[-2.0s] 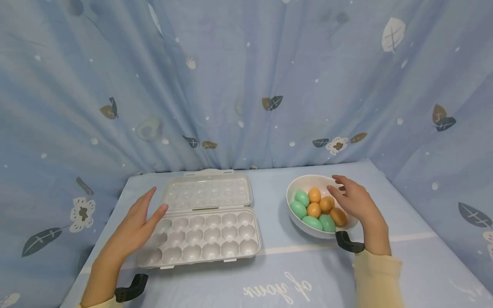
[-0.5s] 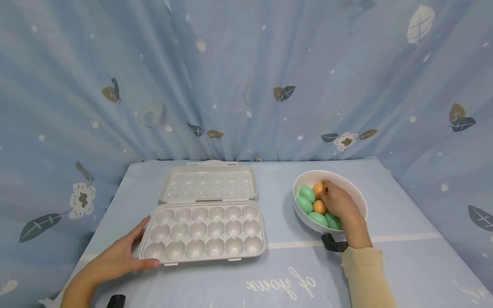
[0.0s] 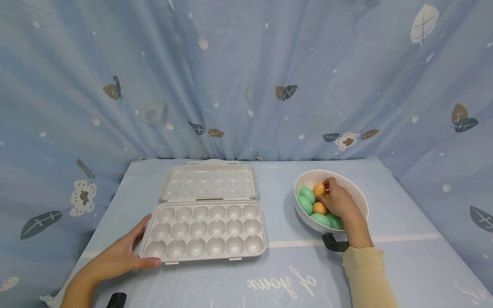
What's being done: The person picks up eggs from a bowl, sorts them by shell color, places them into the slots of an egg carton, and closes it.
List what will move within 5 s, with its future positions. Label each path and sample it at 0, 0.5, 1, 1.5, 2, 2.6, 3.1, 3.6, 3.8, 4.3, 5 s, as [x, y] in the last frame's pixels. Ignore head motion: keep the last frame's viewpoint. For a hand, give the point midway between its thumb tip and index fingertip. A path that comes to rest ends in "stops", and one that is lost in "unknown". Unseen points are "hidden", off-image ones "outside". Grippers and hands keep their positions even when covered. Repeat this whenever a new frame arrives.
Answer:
orange egg: [320, 189] [322, 190] [325, 186] [323, 181] [304, 176] [265, 180] [231, 186] [199, 189] [189, 193] [170, 203] [165, 211]
right hand: [319, 190] [319, 190] [324, 186] [322, 181] [303, 174] [262, 180] [227, 188] [195, 191] [185, 194] [166, 205] [162, 212]

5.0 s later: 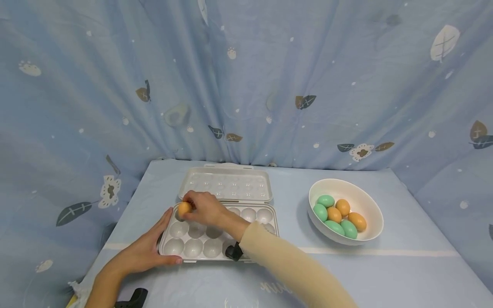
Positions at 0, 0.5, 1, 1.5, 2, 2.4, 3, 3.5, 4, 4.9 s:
right hand: [180, 210] [180, 213] [184, 204] [211, 194] [232, 192] [256, 189] [296, 188] [330, 189] [346, 196] [342, 203]

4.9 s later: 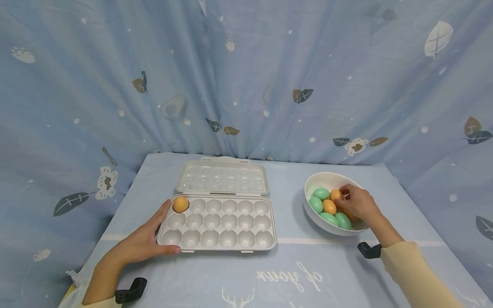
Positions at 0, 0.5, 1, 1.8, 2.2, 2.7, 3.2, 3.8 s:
orange egg: [336, 196] [335, 194] [336, 192] [320, 181] [303, 177] [279, 178] [259, 184] [233, 191]
right hand: [336, 197] [333, 195] [334, 194] [318, 182] [302, 179] [277, 180] [256, 186] [230, 193]

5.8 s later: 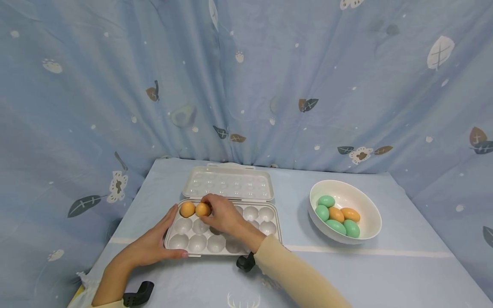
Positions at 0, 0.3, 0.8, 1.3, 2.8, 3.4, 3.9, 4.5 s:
right hand: [199, 211] [200, 208] [215, 198] [232, 194] [297, 194] [322, 200] [329, 208] [327, 218]

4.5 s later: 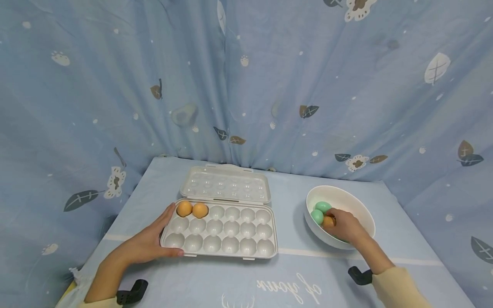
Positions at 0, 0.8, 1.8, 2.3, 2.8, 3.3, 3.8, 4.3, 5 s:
orange egg: [328, 221] [328, 211] [298, 192] [281, 187] [263, 187] [244, 189] [229, 198] [221, 205] [217, 210]
right hand: [323, 223] [320, 213] [289, 191] [272, 187] [254, 187] [235, 190] [220, 198] [213, 206] [211, 210]

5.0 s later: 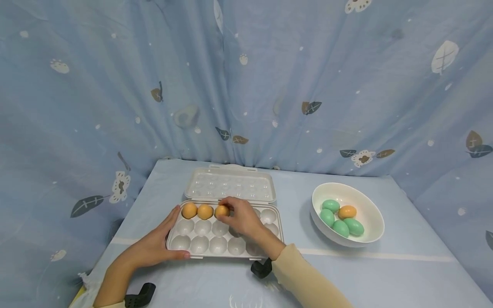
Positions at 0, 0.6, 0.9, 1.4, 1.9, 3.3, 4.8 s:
orange egg: [347, 212] [347, 212] [347, 212] [347, 212] [347, 212] [345, 212] [318, 197]
right hand: [215, 211] [234, 200] [247, 196] [272, 195] [301, 196] [339, 210] [312, 197]

